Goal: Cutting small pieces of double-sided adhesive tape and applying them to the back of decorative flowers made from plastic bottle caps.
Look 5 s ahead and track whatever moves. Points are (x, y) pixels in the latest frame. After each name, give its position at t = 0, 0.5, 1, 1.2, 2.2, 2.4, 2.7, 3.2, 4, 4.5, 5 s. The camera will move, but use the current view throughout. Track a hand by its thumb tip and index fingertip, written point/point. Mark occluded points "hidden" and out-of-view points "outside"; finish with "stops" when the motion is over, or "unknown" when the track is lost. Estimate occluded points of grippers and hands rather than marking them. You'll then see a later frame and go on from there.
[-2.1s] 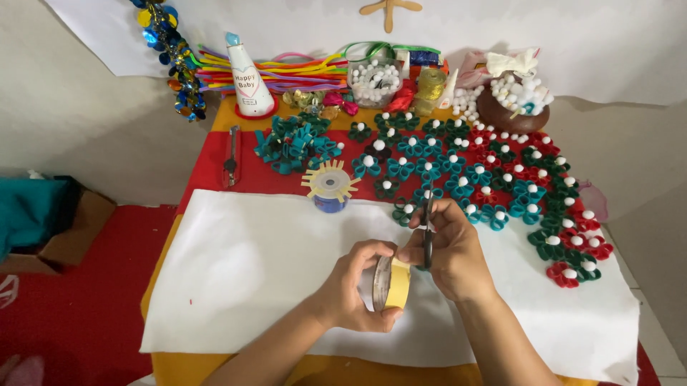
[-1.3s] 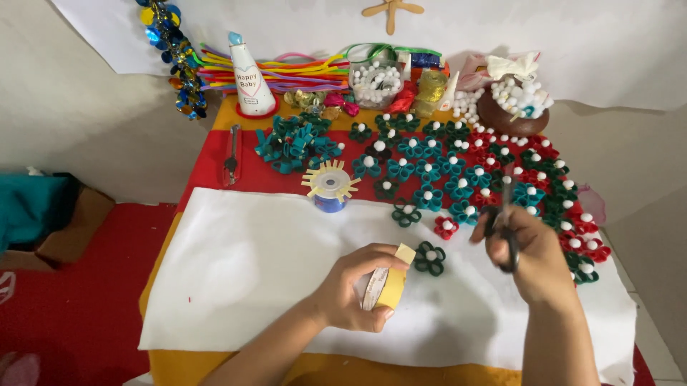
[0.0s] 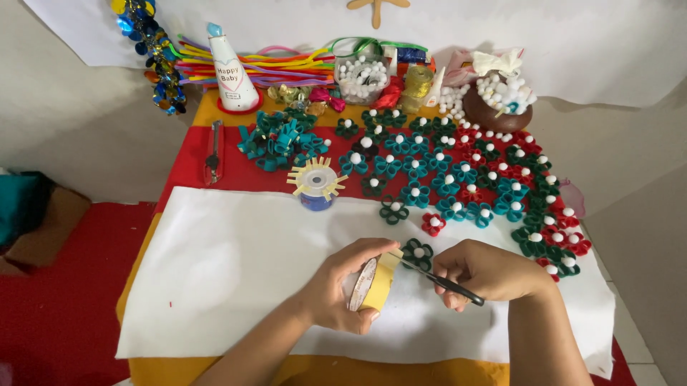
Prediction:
roll of yellow double-sided tape: (371, 284) (371, 280) (374, 280) (375, 280) (355, 277) (306, 267) (284, 262) (290, 260) (339, 267) (338, 282) (316, 272)
black-handled scissors: (438, 280) (435, 276) (437, 274) (439, 273) (454, 277) (481, 287) (493, 288) (487, 281) (496, 286) stops
left hand: (369, 314)/(395, 247) (368, 311)/(393, 245) (369, 311)/(393, 244) (369, 310)/(394, 244) (355, 302)/(374, 233) (313, 288)/(323, 221) (296, 278)/(300, 222) (302, 280)/(298, 222) (329, 302)/(350, 230) (333, 311)/(359, 253) (310, 299)/(336, 239)
right hand: (438, 307)/(450, 298) (435, 299)/(448, 293) (448, 289)/(447, 297) (448, 287)/(450, 295) (448, 311)/(436, 254) (474, 323)/(468, 265) (486, 327)/(500, 274) (497, 301)/(505, 263) (380, 255)/(360, 251) (374, 275)/(376, 274) (416, 252)/(416, 249)

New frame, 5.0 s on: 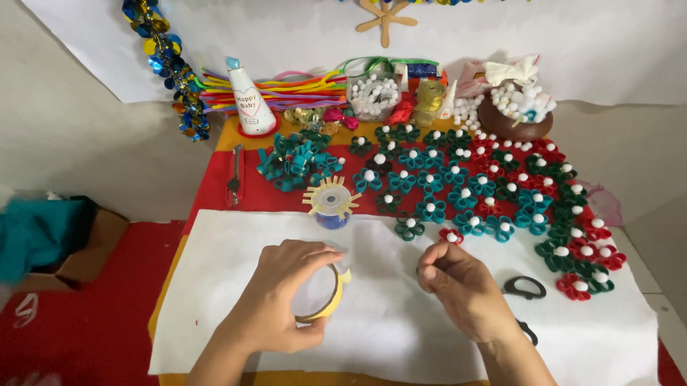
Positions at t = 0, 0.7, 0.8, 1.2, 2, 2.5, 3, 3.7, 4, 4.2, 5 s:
roll of yellow double-sided tape: (318, 294) (321, 286) (321, 286) (321, 286) (321, 286) (321, 286) (321, 286) (382, 318) (382, 325) (393, 326) (382, 306)
black-handled scissors: (520, 302) (520, 302) (520, 302) (520, 302) (520, 302) (520, 302) (520, 302) (520, 302) (520, 302) (520, 302) (502, 298)
left hand: (317, 318)/(340, 258) (405, 297)/(412, 300) (404, 295)/(409, 301) (321, 216)/(328, 207) (316, 211)/(325, 214) (319, 225)/(326, 216) (329, 249)/(322, 252) (389, 333)/(370, 334) (396, 354)/(367, 294) (399, 342)/(386, 277) (383, 320)/(382, 272)
right hand: (425, 268)/(425, 265) (411, 303)/(429, 265) (411, 306)/(429, 267) (406, 338)/(408, 328) (415, 337)/(404, 334) (416, 335)/(402, 332) (415, 325)/(406, 326) (393, 307)/(394, 288) (391, 309)/(393, 296) (391, 302)/(394, 302) (513, 318)/(518, 287)

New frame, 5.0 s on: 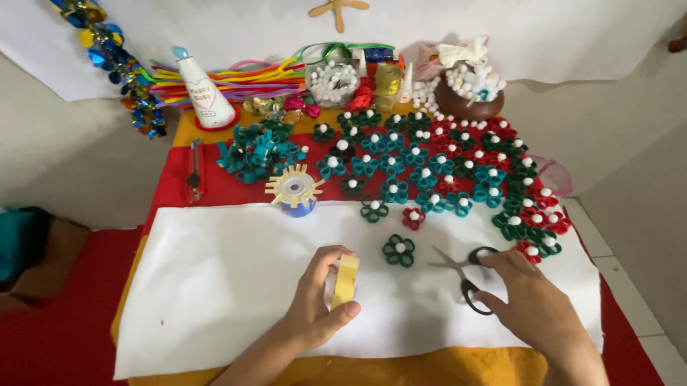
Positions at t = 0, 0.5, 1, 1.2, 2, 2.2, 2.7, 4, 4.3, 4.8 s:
roll of yellow double-sided tape: (342, 283) (343, 284) (359, 282) stops
black-handled scissors: (468, 272) (470, 280) (505, 271) (489, 285) (426, 264) (415, 262) (420, 260) (402, 265) (402, 263) (407, 262)
left hand: (354, 302)/(352, 256) (345, 287)/(352, 258) (366, 289)/(359, 255) (366, 290)/(357, 256) (368, 299)/(359, 254) (366, 298)/(359, 251) (365, 298)/(345, 248) (370, 305)/(354, 255) stops
right hand: (479, 291)/(483, 261) (484, 298)/(487, 273) (508, 306)/(515, 292) (497, 305)/(500, 291) (432, 294)/(455, 270) (423, 294)/(450, 264) (425, 290)/(451, 264) (402, 292)/(433, 261) (404, 292)/(436, 259) (409, 289)/(440, 258)

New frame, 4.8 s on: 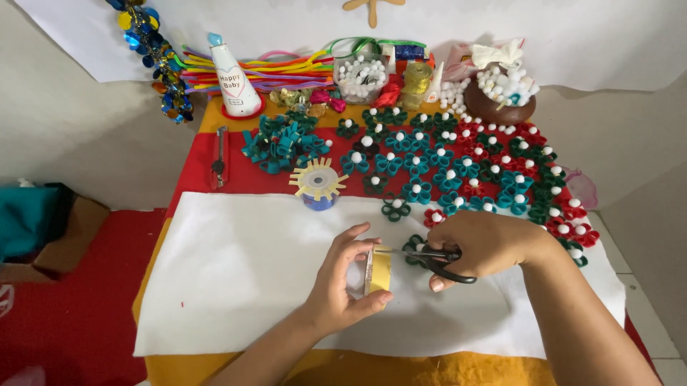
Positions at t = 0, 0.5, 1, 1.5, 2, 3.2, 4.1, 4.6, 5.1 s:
black-handled scissors: (428, 258) (427, 259) (425, 260) (430, 261) (439, 273) (425, 266) (426, 266) (425, 263) (434, 237)
right hand: (428, 286)/(462, 257) (427, 289)/(460, 258) (423, 287)/(456, 260) (433, 286)/(462, 265) (439, 295)/(472, 270) (422, 294)/(458, 260) (427, 291)/(463, 265) (431, 290)/(467, 261) (436, 265)/(443, 220)

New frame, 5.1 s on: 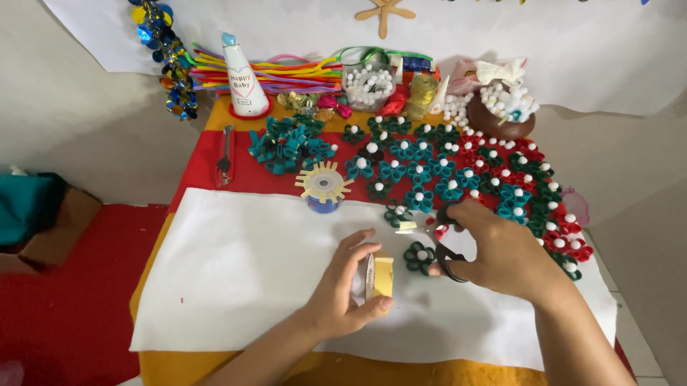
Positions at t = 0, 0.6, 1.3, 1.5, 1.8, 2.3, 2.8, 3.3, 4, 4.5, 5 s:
roll of yellow double-sided tape: (378, 279) (321, 242) stops
black-handled scissors: (439, 240) (446, 246) (511, 295) (522, 295) (506, 275) (506, 276) (509, 280) (504, 277) stops
small cut strip of yellow tape: (407, 226) (410, 233) (351, 226) (313, 193) hidden hidden hidden hidden hidden hidden hidden
left hand: (390, 301)/(378, 247) (366, 259)/(343, 224) (343, 229)/(342, 225) (312, 198)/(308, 192) (317, 192)/(312, 192) (311, 190)/(312, 197) (316, 203)/(314, 200) (318, 216)/(317, 198) (238, 240)/(236, 233) (227, 252)/(237, 256) (238, 252)/(242, 244)
right hand: (437, 269)/(445, 225) (442, 274)/(464, 232) (495, 320)/(524, 286) (517, 313)/(544, 290) (504, 295)/(526, 283) (504, 293)/(522, 282) (503, 294)/(520, 281) unknown

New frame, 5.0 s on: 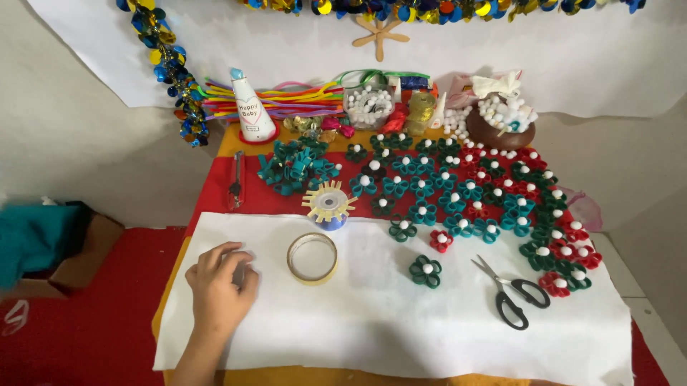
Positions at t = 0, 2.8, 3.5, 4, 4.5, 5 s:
roll of yellow double-sided tape: (312, 258) (318, 273) (313, 273) stops
left hand: (248, 270)/(252, 261) (326, 300)/(314, 262) (322, 299)/(310, 266) (323, 299)/(310, 271) stops

